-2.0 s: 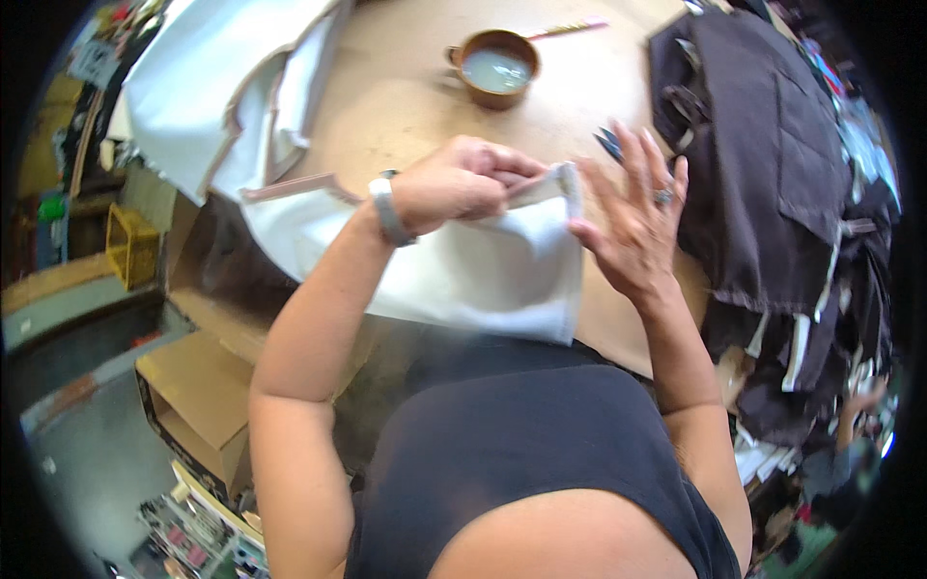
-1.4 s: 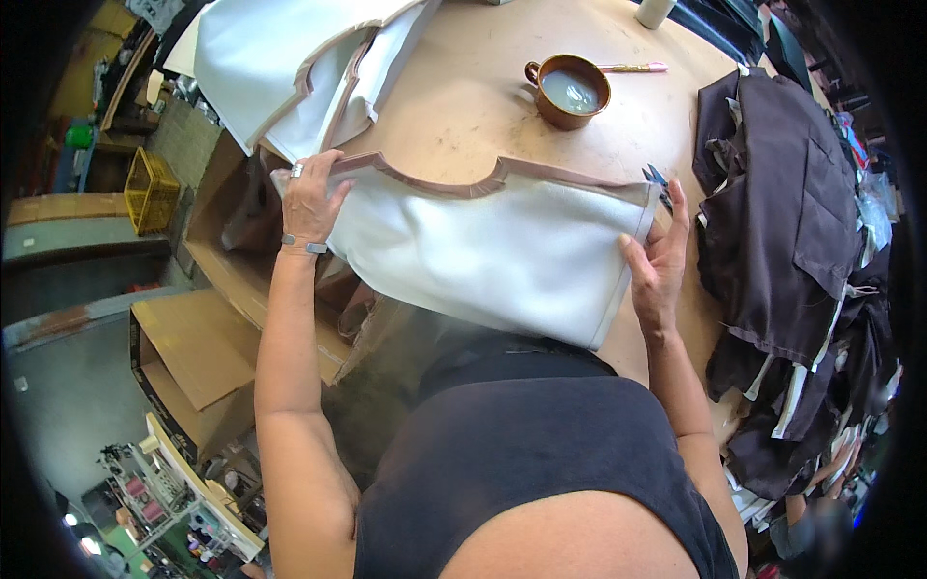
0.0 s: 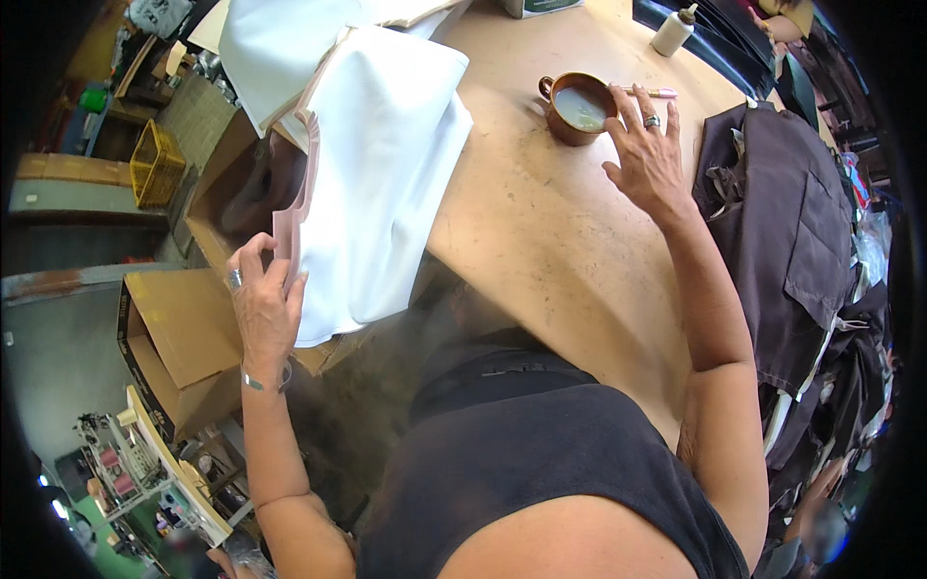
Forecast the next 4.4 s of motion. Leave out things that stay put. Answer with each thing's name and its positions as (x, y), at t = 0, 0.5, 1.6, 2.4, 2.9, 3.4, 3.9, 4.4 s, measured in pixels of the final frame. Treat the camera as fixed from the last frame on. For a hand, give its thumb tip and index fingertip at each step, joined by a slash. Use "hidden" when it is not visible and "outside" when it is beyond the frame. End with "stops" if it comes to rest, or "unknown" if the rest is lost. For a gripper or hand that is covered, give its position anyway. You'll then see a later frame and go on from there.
white leather bag shell with pink-brown trim: (374, 181) (365, 222) (405, 356) (418, 356) (414, 356) (492, 197) (583, 180) (613, 159)
left hand: (302, 279)/(290, 271) (322, 255)/(312, 257) (407, 284)/(411, 248) (409, 281)/(425, 233) (414, 263)/(436, 227) (507, 235)/(505, 194) (553, 163)/(577, 142) (537, 163)/(583, 134)
right hand: (615, 153)/(612, 131) (443, 317)/(417, 238) (491, 353)/(452, 319) (442, 377)/(404, 367) (465, 375)/(438, 378) (531, 237)/(567, 147) (570, 189)/(600, 124) (526, 220)/(554, 141)

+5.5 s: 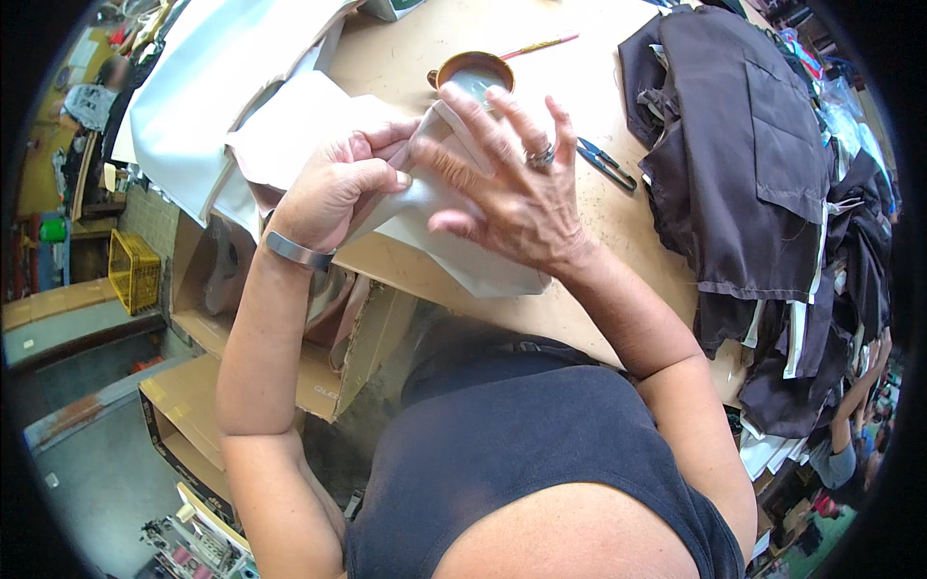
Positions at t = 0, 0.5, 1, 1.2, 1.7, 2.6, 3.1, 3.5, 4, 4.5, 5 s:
white leather bag shell with pink-brown trim: (413, 203) (386, 205) (368, 194) (331, 155) (228, 66) (197, 83) stops
white leather bag shell with pink-brown trim: hidden hidden hidden hidden hidden (739, 435) (810, 485) (836, 507) (391, 395) (406, 254) (443, 235)
black thread snips: (605, 164) (605, 164) (605, 164) (605, 164) (605, 164) (605, 164) (605, 164) (605, 164) (605, 164) (605, 164) (588, 153)
left hand: (395, 185)/(427, 124) (411, 188)/(440, 125) (339, 206)/(327, 186) (210, 122)/(195, 92) (172, 45)/(162, 36) (483, 174)/(488, 148) (678, 301)/(691, 294) (693, 357)/(710, 346) (554, 307)/(490, 179) (380, 201)/(345, 169) (484, 167)/(474, 148)
right hand: (425, 228)/(427, 142) (472, 190)/(484, 99) (601, 154)/(645, 87) (656, 139)/(671, 89) (592, 214)/(611, 168) (765, 436)/(783, 452) unknown

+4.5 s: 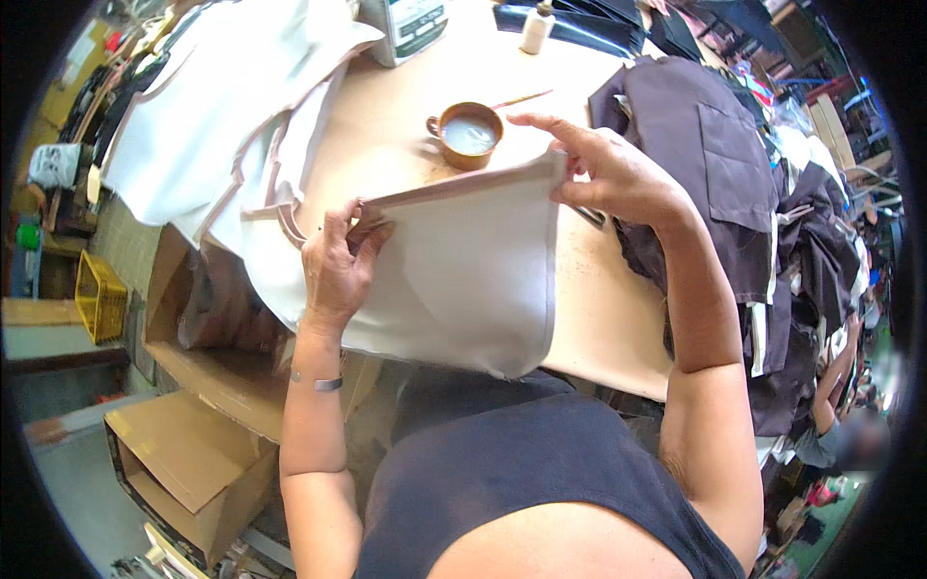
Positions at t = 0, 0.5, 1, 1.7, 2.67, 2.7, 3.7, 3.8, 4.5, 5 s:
white leather bag shell with pink-brown trim: (420, 275) (423, 275) (432, 306) (429, 306) (431, 296) (431, 297) (421, 293) (423, 291) (422, 297) (420, 304)
black thread snips: (589, 216) (568, 195) (581, 207) (588, 219) (615, 203) (614, 202) (432, 255) (424, 258) (332, 222) (325, 258)
left hand: (392, 228)/(365, 194) (481, 205)/(473, 188) (542, 240)/(572, 232) (548, 231)/(590, 203) (267, 224)/(251, 227) (267, 217)/(252, 222) (289, 192)/(273, 204) (295, 193)/(278, 205) (272, 202)/(275, 211) (250, 212)/(252, 228)
right hand: (554, 194)/(517, 118) (584, 191)/(575, 154) (595, 224)/(593, 185) (583, 223)/(601, 190) (595, 210)/(606, 154) (594, 208)/(604, 152) (434, 267)/(411, 226) (427, 270)/(404, 231) (334, 236)/(319, 180) (330, 260)/(303, 213)

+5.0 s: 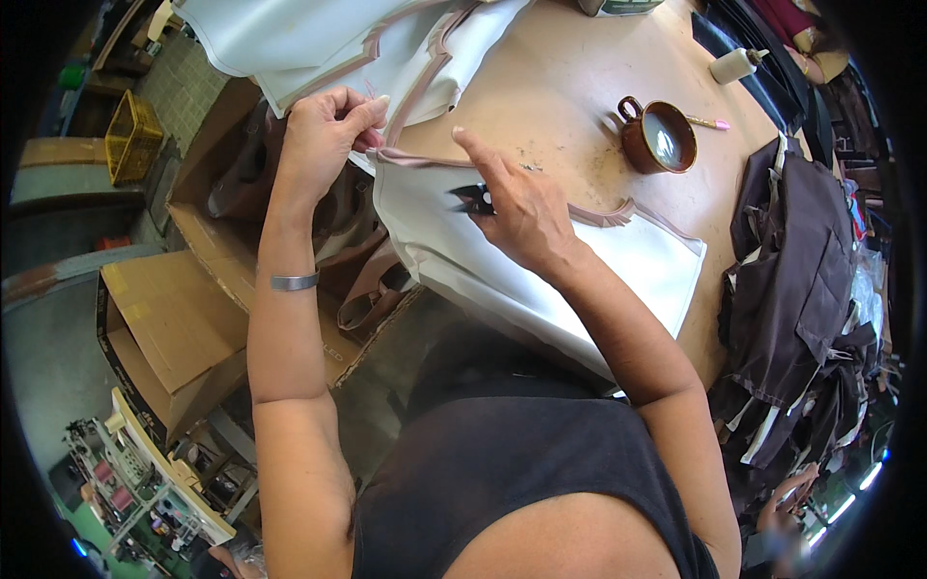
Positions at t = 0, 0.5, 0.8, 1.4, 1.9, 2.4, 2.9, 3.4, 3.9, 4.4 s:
white leather bag shell with pink-brown trim: (529, 275) (523, 260) (524, 261) (529, 255) (529, 255) (514, 249) (522, 254) (534, 261) (552, 270) (546, 246)
black thread snips: (474, 200) (415, 118) (405, 124) (706, 252) (729, 249) (725, 261) (721, 273) stops
left hand: (384, 99)/(376, 120) (391, 82)/(375, 102) (389, 79)/(374, 103) (405, 345)/(400, 335) (469, 338)/(463, 330) (644, 234)/(655, 217) (648, 290)/(668, 278) (646, 337)/(648, 323) (646, 320)/(644, 309) (648, 303)/(647, 282)
right hand: (469, 199)/(463, 132) (403, 127)/(421, 68) (401, 130)/(412, 76) (704, 251)/(725, 225) (712, 245)/(738, 222) (677, 162)/(653, 132) (703, 178)/(684, 164) (668, 341)/(701, 308) (677, 349)/(709, 331) (670, 337)/(712, 313)

